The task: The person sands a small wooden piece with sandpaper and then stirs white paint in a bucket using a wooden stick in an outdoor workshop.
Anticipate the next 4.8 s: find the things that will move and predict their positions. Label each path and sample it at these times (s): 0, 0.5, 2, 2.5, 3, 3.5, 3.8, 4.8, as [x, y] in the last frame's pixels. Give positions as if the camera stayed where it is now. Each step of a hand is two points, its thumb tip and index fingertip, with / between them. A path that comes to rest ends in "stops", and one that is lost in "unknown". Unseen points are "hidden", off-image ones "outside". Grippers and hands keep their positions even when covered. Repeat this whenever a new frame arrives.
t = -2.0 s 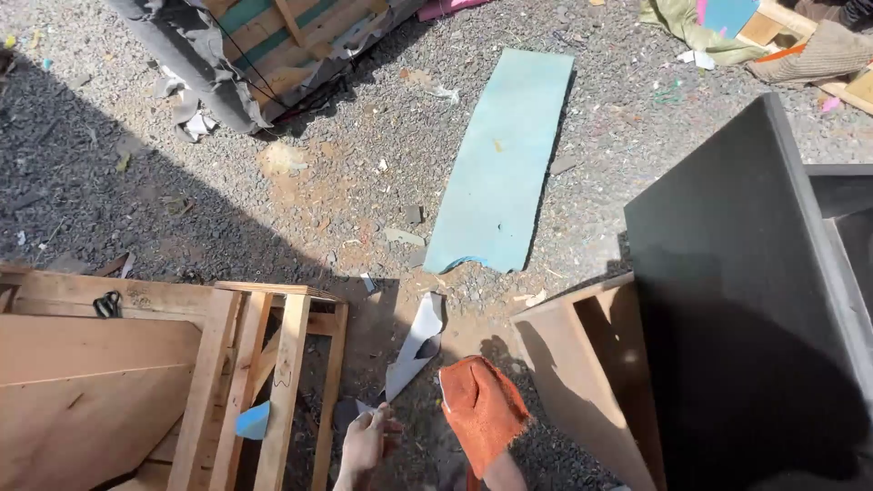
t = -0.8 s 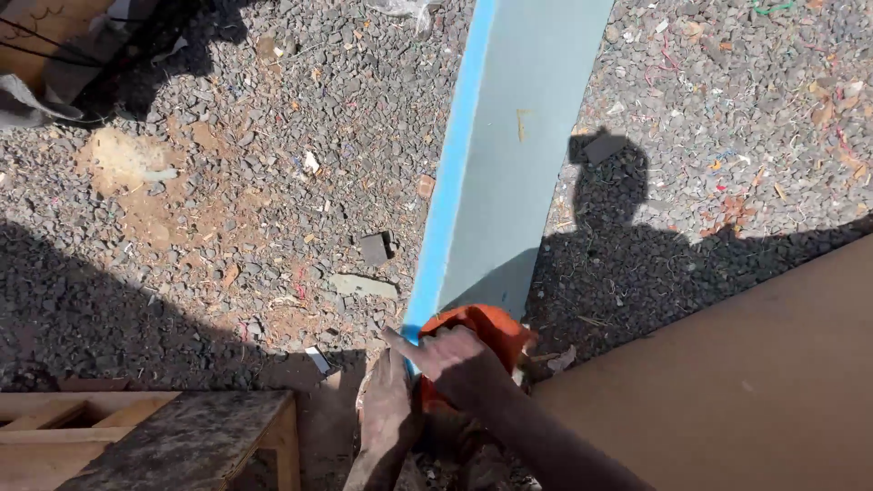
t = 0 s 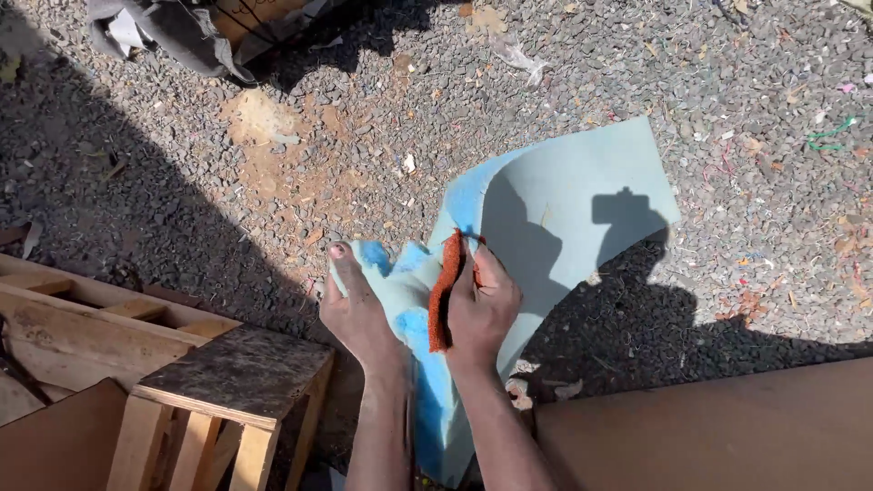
orange cloth: [443, 291] [430, 323] [507, 479] outside outside outside outside outside
long blue foam sheet: [539, 225] [539, 316] [183, 306] [183, 306] hidden hidden hidden hidden
small blue foam piece: hidden [295, 337] [604, 467] [624, 468] [747, 460] outside outside outside
left hand: [339, 255]/[370, 258] [290, 291]/[301, 317] [659, 386]/[639, 371] outside/[652, 427] outside/[779, 412] outside outside outside
right hand: [459, 251]/[442, 249] [447, 273]/[450, 265] [511, 384]/[508, 360] [622, 449]/[635, 419] [725, 457]/[730, 439] outside outside outside

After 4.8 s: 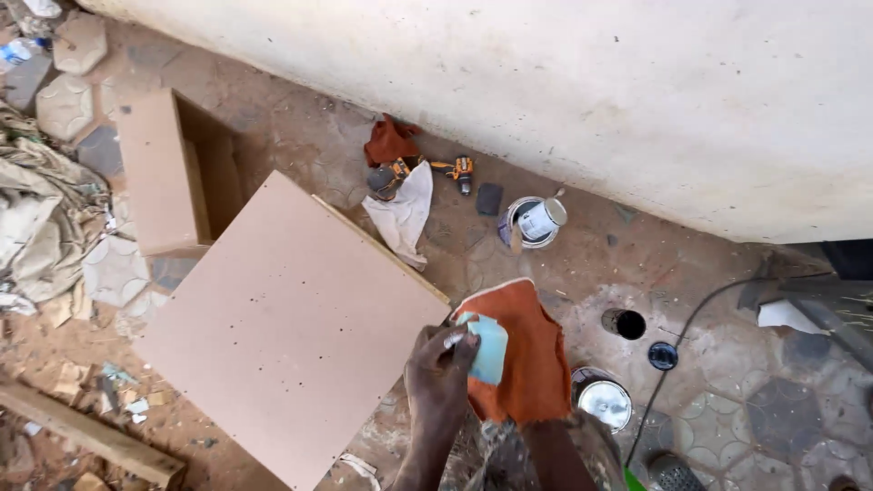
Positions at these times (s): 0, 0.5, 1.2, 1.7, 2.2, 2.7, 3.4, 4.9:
orange cloth: [521, 355] [337, 81] [587, 234] [469, 282] [404, 279] [324, 258] [268, 239] [361, 289]
left hand: [470, 352]/[470, 340] [340, 67]/[342, 69] [673, 250]/[668, 247] [491, 294]/[493, 288] [404, 302]/[406, 290] [332, 267]/[335, 270] [284, 245]/[284, 250] [396, 268]/[395, 261]
right hand: [463, 373]/[462, 329] [334, 56]/[365, 25] [518, 243]/[519, 242] [429, 277]/[424, 271] [399, 280]/[395, 274] [312, 255]/[314, 254] [261, 244]/[251, 250] [349, 306]/[351, 298]

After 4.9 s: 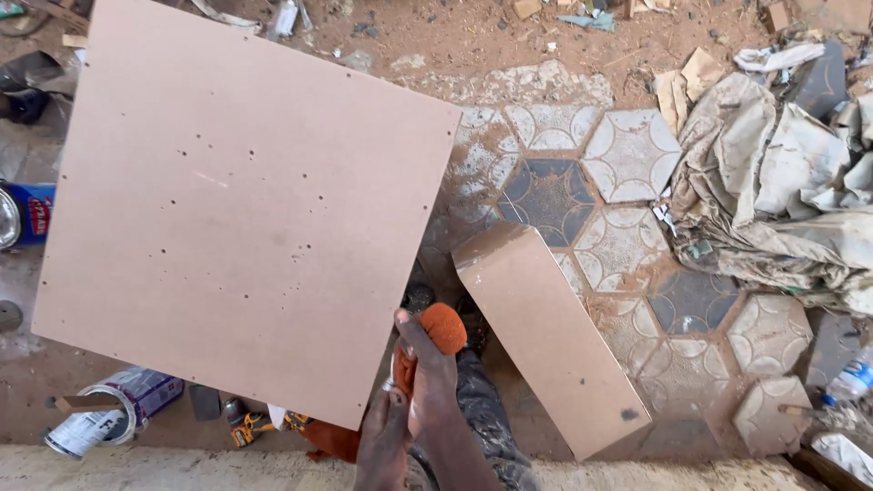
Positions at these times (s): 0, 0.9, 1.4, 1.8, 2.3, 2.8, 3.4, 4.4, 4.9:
orange cloth: [434, 334] [474, 337] [488, 332] [457, 330] [491, 337] [495, 335] [481, 336] [472, 333] [460, 324]
left hand: [394, 399]/[413, 398] [396, 359]/[400, 351] [386, 312]/[378, 304] [480, 343]/[443, 320] [444, 341]/[427, 312] [480, 356]/[475, 331] [483, 391]/[478, 379] [448, 359]/[447, 352] [379, 362]/[382, 345]
right hand: [403, 324]/[409, 339] [477, 310]/[474, 314] [466, 329]/[479, 334] [446, 353]/[465, 329] [455, 348]/[460, 340] [498, 319]/[461, 308] [499, 318]/[456, 315] [457, 329]/[432, 322] [446, 340]/[446, 327]

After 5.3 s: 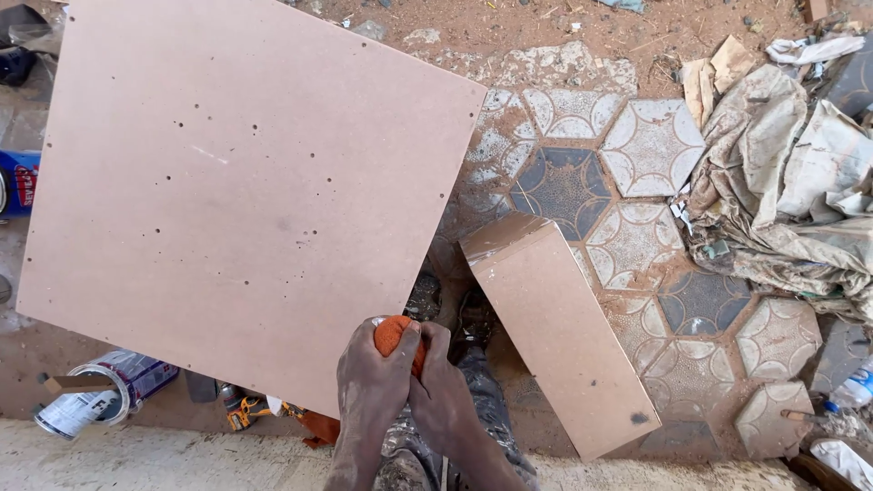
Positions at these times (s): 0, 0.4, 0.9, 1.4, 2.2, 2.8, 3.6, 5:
orange cloth: [396, 337] [434, 337] [444, 385] [433, 362] [429, 346] [429, 379] [432, 371] [434, 409]
left hand: [413, 329]/[396, 329] [430, 321]/[435, 325] [421, 320]/[426, 315] [408, 329]/[440, 313] [439, 384]/[437, 380] [428, 333]/[431, 341] [422, 345]/[418, 352] [447, 379]/[445, 375]
right hand: [406, 366]/[420, 327] [458, 317]/[448, 339] [437, 352]/[428, 311] [449, 317]/[423, 319] [444, 331]/[447, 345] [439, 363]/[440, 357] [434, 371]/[433, 362] [443, 396]/[442, 394]

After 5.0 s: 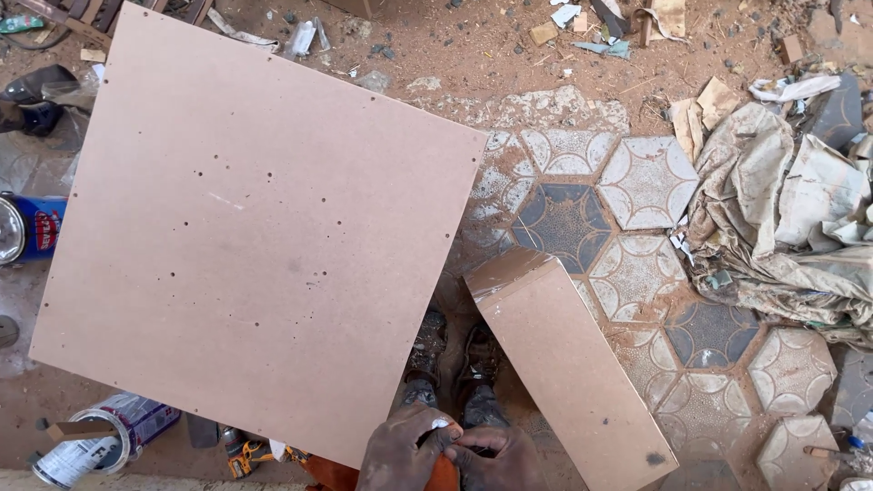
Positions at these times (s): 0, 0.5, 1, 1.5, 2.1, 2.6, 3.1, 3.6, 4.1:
orange cloth: [443, 466] [491, 448] [475, 423] [402, 353] [361, 353] [341, 339] [347, 372] [376, 368] [399, 384]
left hand: [453, 434]/[451, 430] [496, 403]/[491, 422] [475, 369]/[478, 393] [374, 327]/[372, 316] [342, 385]/[347, 367] [321, 374]/[325, 383] [372, 414]/[367, 406] [369, 387]/[369, 409] [403, 388]/[402, 375]
right hand: [452, 453]/[451, 450] [502, 435]/[502, 416] [489, 413]/[487, 399] [407, 382]/[400, 371] [367, 372]/[371, 362] [370, 344]/[373, 336] [356, 373]/[364, 372] [379, 396]/[366, 396] [410, 390]/[406, 378]

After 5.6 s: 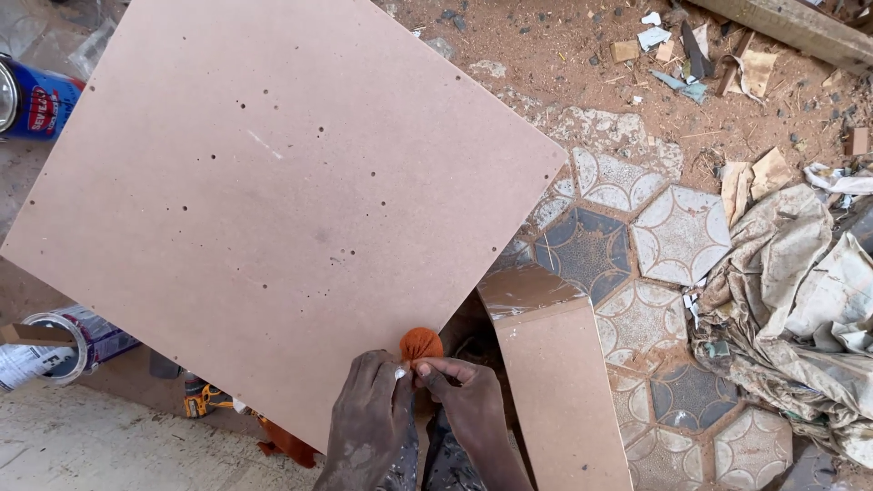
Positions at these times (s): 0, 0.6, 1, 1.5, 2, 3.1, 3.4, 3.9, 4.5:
orange cloth: [420, 349] [398, 355] [358, 341] [187, 441] outside [65, 327] [115, 284] [15, 357] hidden
small white tin can: [23, 363] [23, 363] [23, 363] [23, 363] [23, 363] [23, 363] [23, 363] [23, 363] [30, 312]
wooden stirring stick: [38, 336] [38, 336] [38, 336] [38, 336] [38, 336] [38, 336] [38, 336] [38, 336] [152, 305]
left hand: [408, 381]/[406, 370] [391, 397]/[388, 377] [378, 366]/[369, 330] [255, 397]/[281, 390] [233, 459]/[246, 432] [166, 324]/[164, 302] [222, 304]/[209, 257] [36, 382]/[51, 389] [69, 314]/[61, 345]
right hand: [419, 370]/[414, 367] [420, 364]/[424, 358] [396, 353]/[386, 352] [245, 362]/[228, 365] [167, 400]/[174, 441] [179, 290]/[195, 297] [228, 271]/[247, 262] outside [120, 307]/[145, 295]

